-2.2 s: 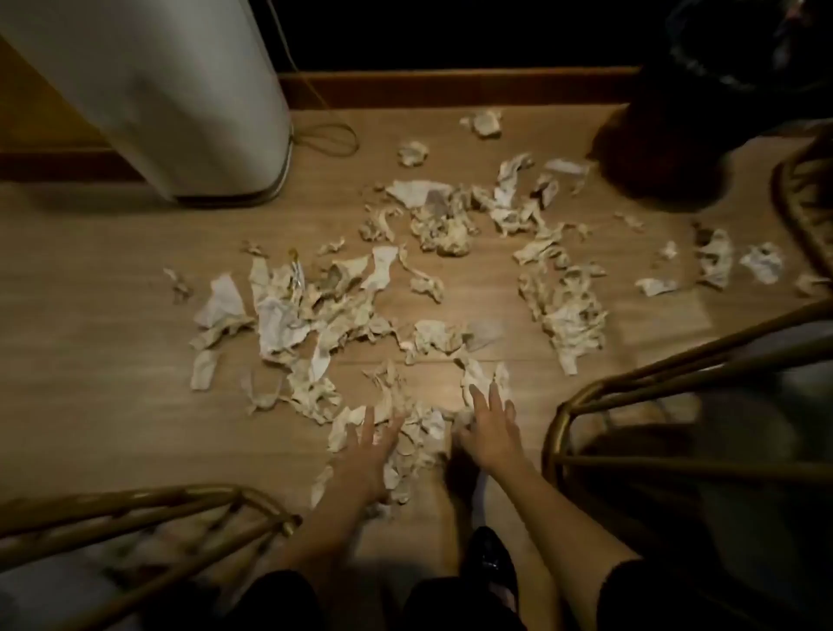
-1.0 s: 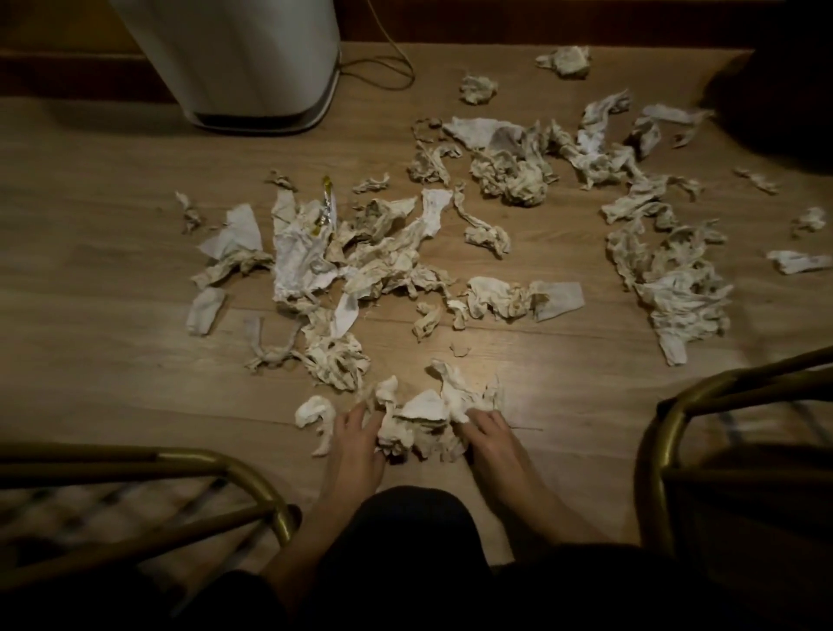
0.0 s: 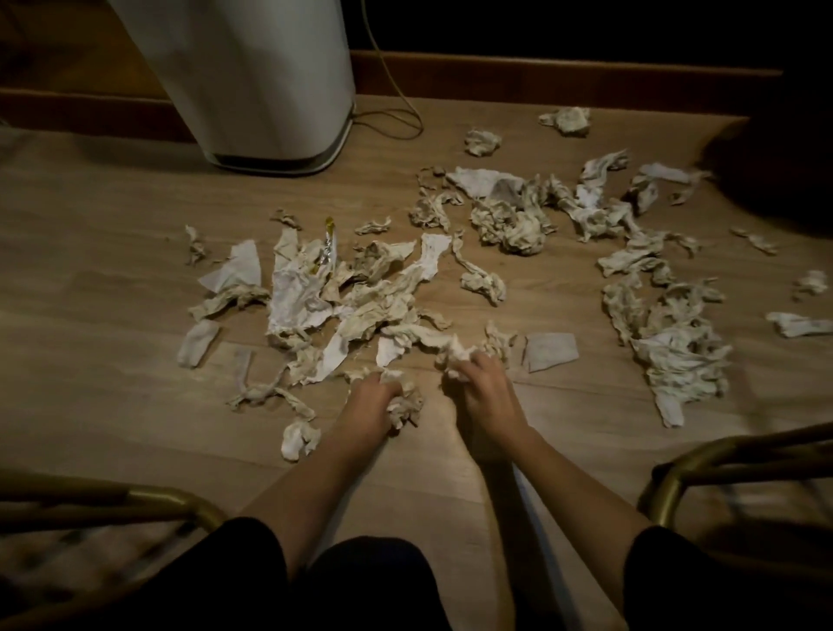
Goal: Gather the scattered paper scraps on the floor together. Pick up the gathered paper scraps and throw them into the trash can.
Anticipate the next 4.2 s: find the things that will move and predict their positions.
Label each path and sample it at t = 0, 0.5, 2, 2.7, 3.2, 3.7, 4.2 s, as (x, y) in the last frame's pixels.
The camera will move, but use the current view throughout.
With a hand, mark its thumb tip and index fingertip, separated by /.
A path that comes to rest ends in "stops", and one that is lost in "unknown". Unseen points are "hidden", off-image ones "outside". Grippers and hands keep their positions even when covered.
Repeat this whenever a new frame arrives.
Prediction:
large bunch of crumpled paper scraps: (410, 384) (422, 315) (555, 248) outside outside outside hidden
left hand: (388, 416)/(404, 397) (404, 333)/(416, 291) (528, 214)/(556, 204) outside outside outside outside
right hand: (456, 385)/(452, 364) (542, 363)/(539, 339) (601, 289)/(596, 259) outside outside outside outside

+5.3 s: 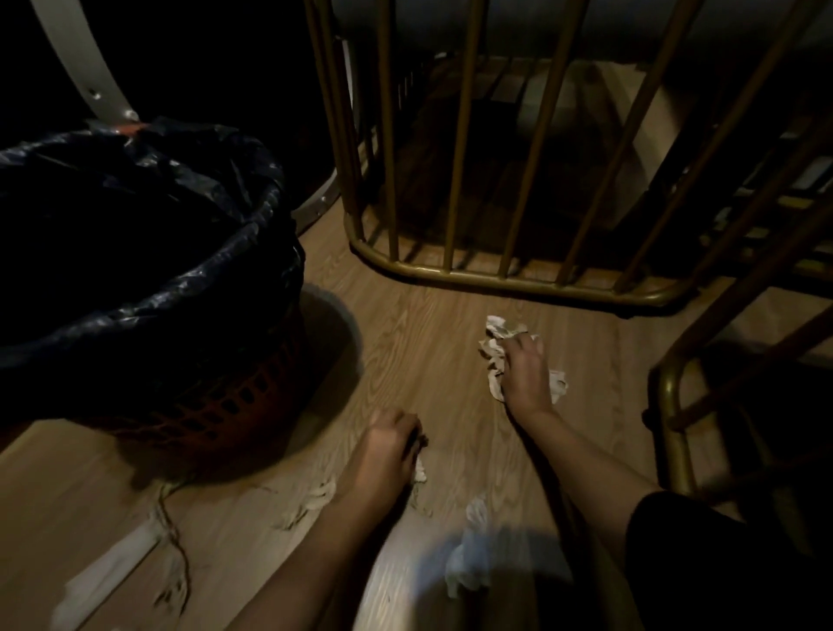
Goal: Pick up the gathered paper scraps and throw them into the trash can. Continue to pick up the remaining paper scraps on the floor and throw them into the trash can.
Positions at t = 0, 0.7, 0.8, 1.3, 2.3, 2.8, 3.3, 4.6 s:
small bunch of crumpled paper scraps: (508, 358) (450, 522) (443, 525) (119, 498) hidden hidden hidden hidden
left hand: (422, 436)/(420, 432) (311, 541)/(316, 518) (294, 566)/(303, 548) (54, 540)/(65, 518) outside outside outside outside
right hand: (514, 365)/(500, 338) (441, 568)/(448, 527) (452, 578)/(441, 536) (257, 460)/(200, 431) (82, 597)/(36, 573) outside outside outside

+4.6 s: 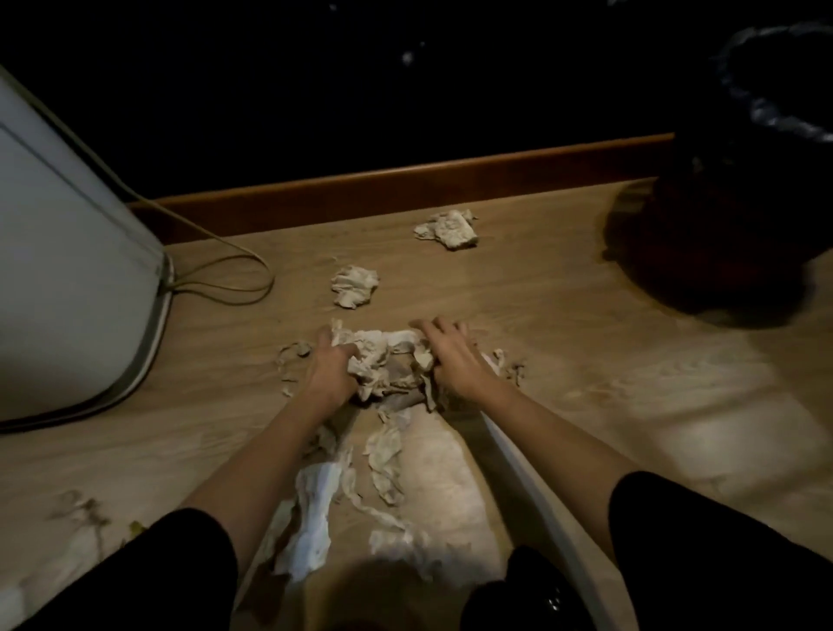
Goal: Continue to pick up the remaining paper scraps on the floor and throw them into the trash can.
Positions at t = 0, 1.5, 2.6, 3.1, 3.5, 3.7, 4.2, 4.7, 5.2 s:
bunch of beige and white paper scraps: (388, 364) outside hidden hidden hidden hidden hidden hidden hidden
crumpled paper wad: (450, 229) hidden (457, 225) (477, 284) (474, 317) (404, 309) (313, 359) (298, 433) (317, 537)
handful of beige paper scraps: hidden hidden (461, 309) (497, 336) (496, 377) (446, 334) (348, 300) (371, 438) (363, 543)
left hand: (348, 380)/(355, 357) outside (459, 245)/(471, 223) (464, 286)/(474, 282) (461, 324)/(468, 323) (394, 315)/(400, 310) (319, 388)/(323, 356) (297, 462)/(294, 427) (311, 569)/(324, 509)
right hand: (448, 362)/(417, 324) outside (492, 321)/(481, 312) (504, 358)/(512, 340) (520, 393)/(514, 391) (470, 331)/(467, 340) (368, 305)/(357, 307) (389, 440)/(373, 426) (389, 567)/(353, 545)

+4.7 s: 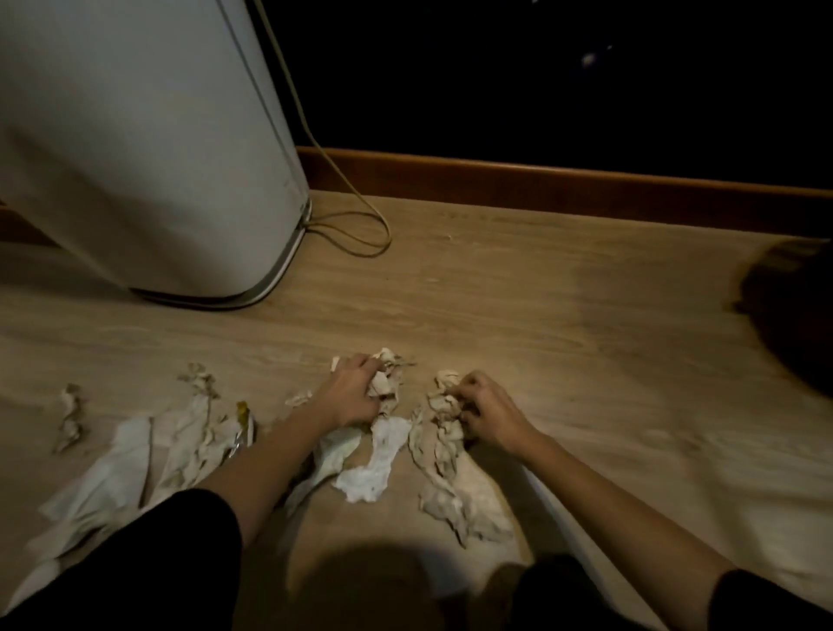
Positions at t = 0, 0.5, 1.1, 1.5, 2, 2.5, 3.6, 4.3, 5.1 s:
crumpled paper wad: (383, 377) (378, 470) (438, 471) (445, 486) (509, 406) (538, 398) (689, 320) outside hidden
handful of beige paper scraps: (445, 403) (418, 489) (499, 529) (481, 569) (598, 433) (500, 568) (769, 350) outside hidden
left hand: (377, 401)/(380, 371) (365, 495)/(389, 449) (426, 478)/(437, 458) (418, 490)/(439, 471) (501, 409)/(505, 403) (518, 393)/(530, 384) (666, 313)/(685, 309) outside (482, 328)/(495, 325)
right hand: (462, 410)/(449, 393) (436, 519)/(408, 488) (512, 590)/(513, 519) (514, 612)/(496, 583) (639, 466)/(625, 450) (524, 602)/(524, 570) (799, 382)/(799, 376) outside (567, 404)/(563, 375)

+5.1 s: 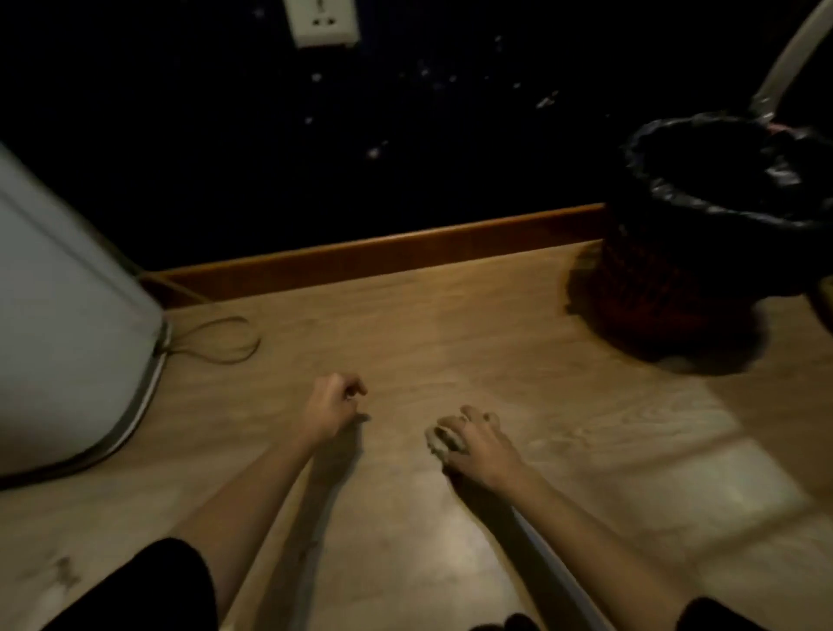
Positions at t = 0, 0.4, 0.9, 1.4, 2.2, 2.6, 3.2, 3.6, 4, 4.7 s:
handful of twisted paper scraps: (442, 440) (364, 484) (302, 537) outside (223, 607) outside outside outside outside outside
left hand: (349, 404)/(363, 396) (193, 554)/(195, 505) (169, 586)/(201, 524) outside outside outside outside outside outside outside
right hand: (447, 448)/(439, 421) (377, 495)/(360, 493) (310, 576)/(295, 549) outside (244, 608)/(233, 605) outside outside outside outside outside

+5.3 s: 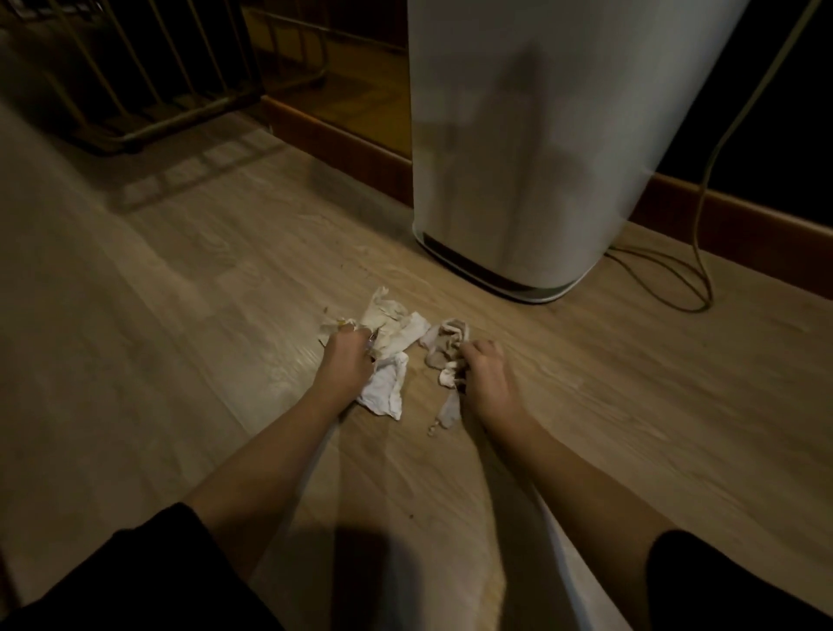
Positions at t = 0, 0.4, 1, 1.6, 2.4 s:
white paper scraps with gold wrapper: (387, 341) (367, 367) (399, 340) (429, 319) hidden
handful of twisted paper scraps: (449, 362) (479, 393) (438, 424) (542, 378) hidden
left hand: (357, 360)/(361, 357) (341, 363)/(349, 353) (371, 334)/(373, 338) (399, 319)/(402, 315) unknown
right hand: (463, 380)/(458, 358) (508, 393)/(492, 381) (441, 450)/(442, 426) (562, 387)/(559, 382) unknown

